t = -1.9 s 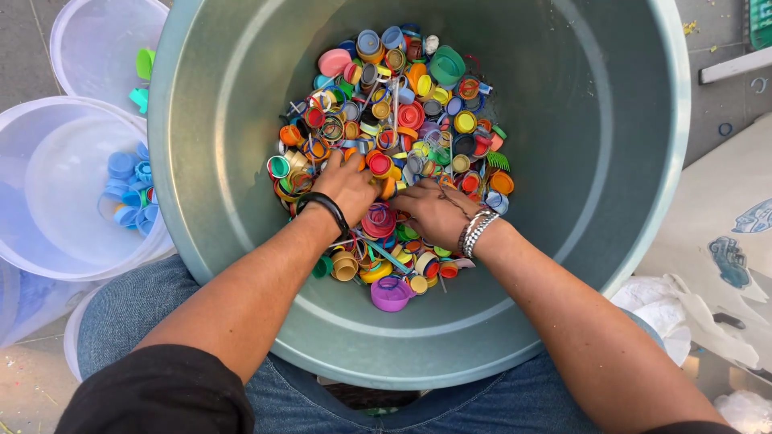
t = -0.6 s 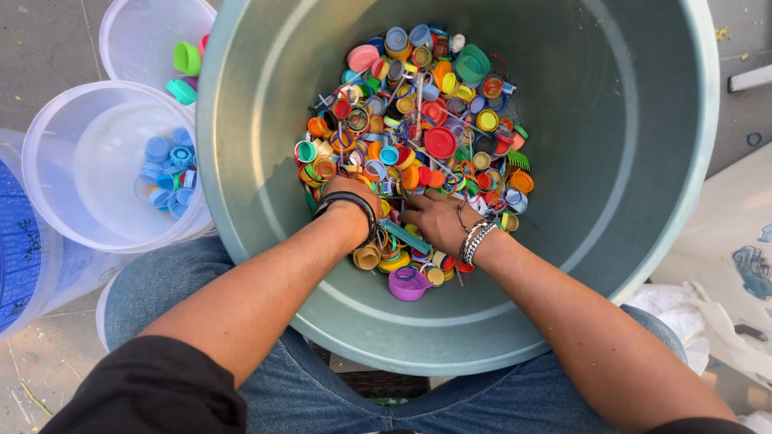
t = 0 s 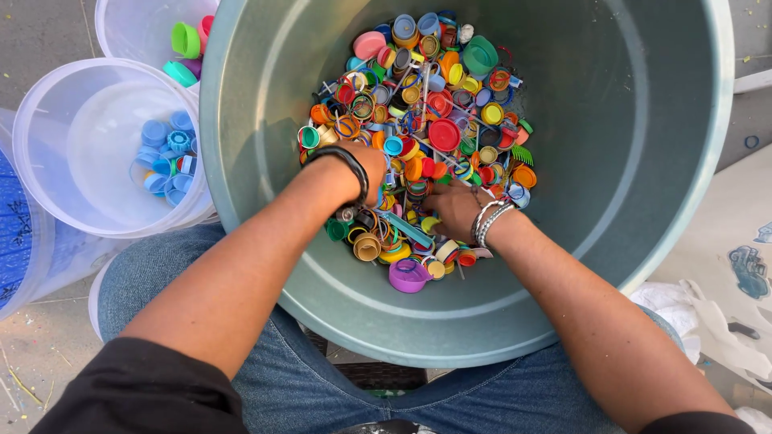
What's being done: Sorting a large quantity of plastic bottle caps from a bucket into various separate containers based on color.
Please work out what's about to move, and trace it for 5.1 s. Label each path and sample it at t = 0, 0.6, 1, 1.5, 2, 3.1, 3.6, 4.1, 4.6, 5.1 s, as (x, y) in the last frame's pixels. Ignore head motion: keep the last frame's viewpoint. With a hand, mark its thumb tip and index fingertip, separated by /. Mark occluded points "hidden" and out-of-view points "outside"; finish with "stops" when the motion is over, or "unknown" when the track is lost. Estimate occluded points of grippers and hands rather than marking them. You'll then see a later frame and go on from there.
large teal-green lid: (480, 55) (480, 55) (480, 55) (480, 55) (480, 55) (480, 55) (480, 55) (489, 48) (471, 55) (464, 20)
pink oval lid: (369, 45) (369, 45) (369, 45) (369, 45) (369, 45) (355, 66) hidden hidden hidden hidden
handful of bright blue caps: hidden (395, 154) (405, 159) (421, 166) (424, 163) hidden hidden hidden hidden hidden
bright blue cap: hidden (454, 201) (471, 169) (461, 147) (439, 155) hidden hidden hidden hidden hidden
left hand: (366, 203)/(363, 187) (389, 163)/(386, 138) (379, 154)/(385, 150) (423, 159)/(432, 146) (409, 125)/(439, 133) (399, 70)/(397, 58) (383, 79)/(385, 67) (376, 94)/(370, 73) (403, 97)/(412, 90) (440, 59)/(441, 55)
right hand: (440, 227)/(425, 202) (455, 215)/(453, 200) (463, 178)/(457, 165) (459, 156)/(451, 140) (483, 147)/(472, 113) (434, 72)/(429, 64) (433, 132)/(429, 111) (464, 84)/(473, 77) (472, 93)/(486, 85) (478, 99)/(486, 89)

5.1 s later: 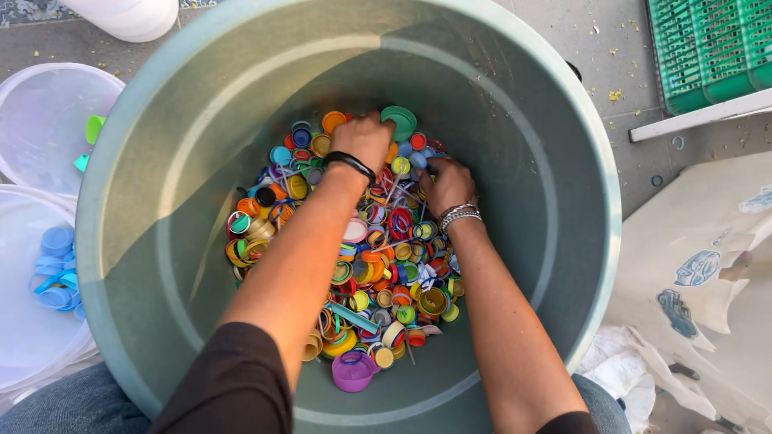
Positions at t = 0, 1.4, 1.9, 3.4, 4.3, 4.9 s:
large teal-green lid: (397, 122) (351, 238) (350, 235) hidden (122, 156) (122, 156)
handful of light blue caps: hidden (368, 198) hidden (147, 184) (298, 198) (319, 215)
few pale blue caps: hidden hidden hidden (455, 215) (458, 201) (460, 192)
left hand: (382, 140)/(383, 135) (372, 208)/(373, 177) (338, 241)/(341, 229) (203, 182)/(208, 160) (282, 163)/(331, 140) (304, 164)/(349, 182)
right hand: (422, 178)/(429, 168) (436, 178)/(436, 167) (438, 175)/(437, 177) (427, 229)/(425, 219) (432, 183)/(423, 172) (454, 186)/(449, 181)

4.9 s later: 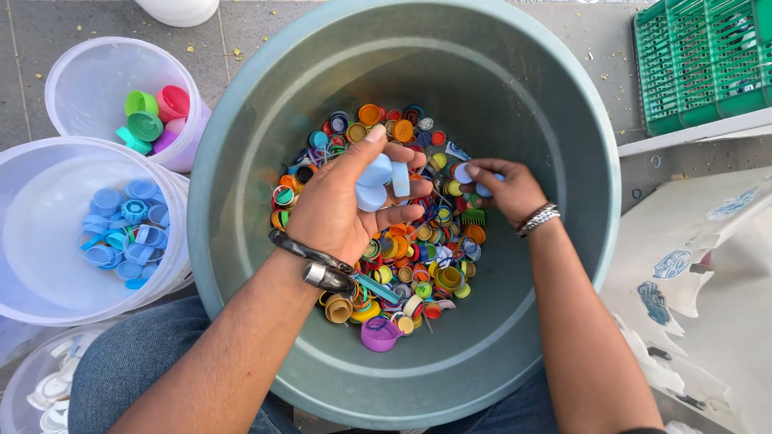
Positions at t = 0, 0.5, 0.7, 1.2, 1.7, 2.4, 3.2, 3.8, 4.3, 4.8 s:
handful of light blue caps: (378, 181) (426, 227) (429, 226) (422, 224) (423, 228) (430, 237) (430, 235) (426, 223) (436, 256) hidden
few pale blue caps: (475, 178) (482, 212) (477, 215) (482, 222) (485, 229) (477, 233) (494, 220) (492, 215) (542, 201) (424, 198)
small red cap: hidden (473, 201) (465, 200) (459, 210) (457, 212) (455, 216) (462, 214) (461, 205) (467, 233) hidden
left hand: (369, 133)/(405, 152) (464, 229)/(466, 186) (465, 226)/(464, 181) (456, 224)/(462, 191) (450, 231)/(457, 205) (453, 225)/(458, 203) (455, 222)/(463, 212) (459, 219)/(455, 202) (456, 232)/(459, 221) (363, 224)/(359, 217)
right hand: (471, 172)/(464, 169) (492, 182)/(472, 181) (495, 184)/(458, 187) (467, 201)/(455, 203) (449, 219)/(450, 222) (467, 196)/(463, 217) (472, 217)/(472, 212) (462, 210)/(456, 184) (523, 211)/(527, 188) (411, 202)/(415, 192)

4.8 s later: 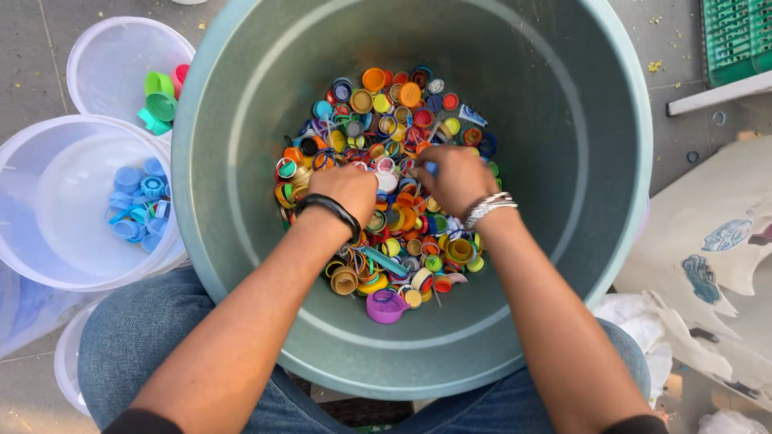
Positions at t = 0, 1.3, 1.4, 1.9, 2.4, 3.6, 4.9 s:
handful of light blue caps: hidden hidden hidden (380, 202) (402, 221) (310, 122) hidden
few pale blue caps: (428, 169) (504, 169) (508, 162) (527, 157) (484, 180) (310, 122) hidden
handful of light blue caps: hidden hidden hidden hidden hidden (389, 201) (370, 161)
left hand: (366, 197)/(363, 190) (394, 229)/(377, 213) (384, 226)/(376, 212) (417, 215)/(384, 172) (436, 172)/(444, 194) (277, 95)/(311, 81) (359, 235)/(361, 235)
right hand: (415, 173)/(419, 163) (504, 149)/(502, 171) (510, 141)/(506, 160) (501, 173)/(520, 154) (456, 203)/(499, 186) (377, 213)/(377, 199) (367, 172)/(372, 159)

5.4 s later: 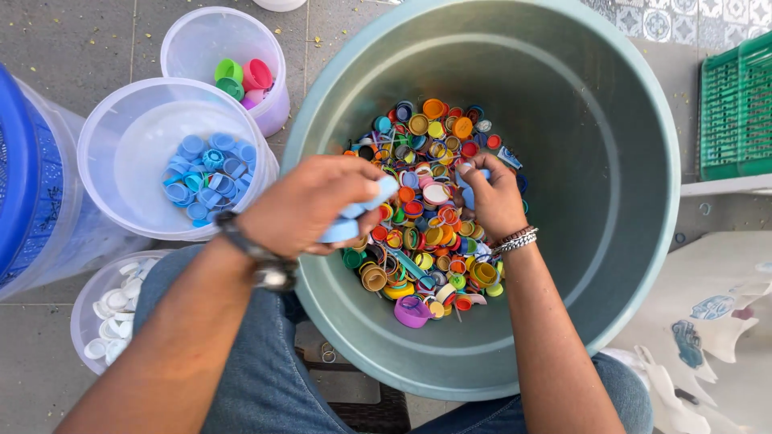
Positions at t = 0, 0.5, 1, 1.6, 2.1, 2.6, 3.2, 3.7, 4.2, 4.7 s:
handful of light blue caps: (359, 207) (232, 175) hidden hidden hidden hidden hidden hidden hidden hidden
few pale blue caps: (359, 207) (232, 175) hidden hidden hidden hidden hidden hidden hidden hidden
handful of light blue caps: (472, 183) (442, 173) (400, 158) (113, 192) hidden hidden hidden hidden hidden hidden
left hand: (373, 186)/(385, 202) (238, 210)/(221, 170) (394, 135)/(405, 144) (56, 160)/(109, 146) (413, 143)/(414, 127) (407, 130)/(405, 126) (432, 200)/(441, 184) (457, 218)/(459, 196) (438, 200)/(436, 184) (489, 202)/(478, 199)
right hand: (462, 170)/(464, 175) (425, 195)/(417, 177) (399, 167)/(402, 135) (407, 155)/(414, 142) (414, 206)/(425, 181) (501, 176)/(499, 170) (440, 225)/(447, 214) (469, 202)/(476, 198) (472, 265)/(477, 244) (503, 228)/(500, 219)

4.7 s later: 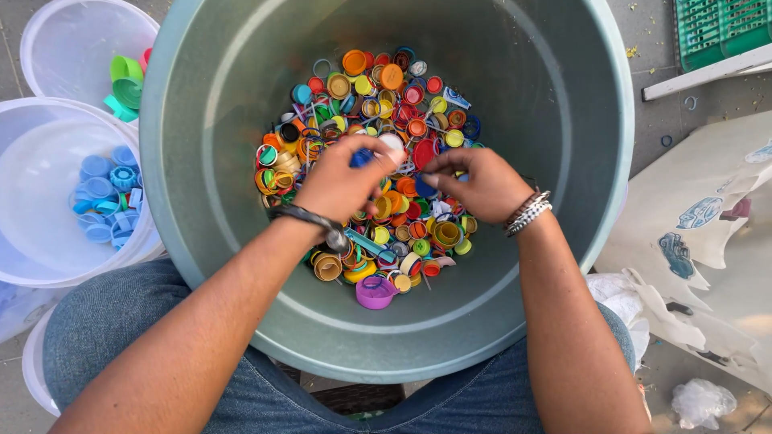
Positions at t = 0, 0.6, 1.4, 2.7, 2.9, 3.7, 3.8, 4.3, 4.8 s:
handful of dark blue caps: (361, 158) (367, 139) (389, 161) (399, 198) (383, 180) (204, 174) (185, 173) (104, 170) (104, 170)
left hand: (400, 159)/(394, 158) (384, 165)/(360, 141) (407, 167)/(387, 199) (408, 139)/(417, 184) (368, 138)/(391, 171) (38, 90)/(89, 142) (120, 156)/(105, 177) (8, 145)/(16, 124) (310, 127)/(310, 126)
right hand: (428, 182)/(426, 172) (400, 261)/(387, 252) (393, 207)/(400, 136) (439, 155)/(440, 158) (438, 151)/(442, 131) (439, 172)/(440, 129) (422, 182)/(421, 138) (390, 202)/(382, 173) (382, 230)/(366, 199)

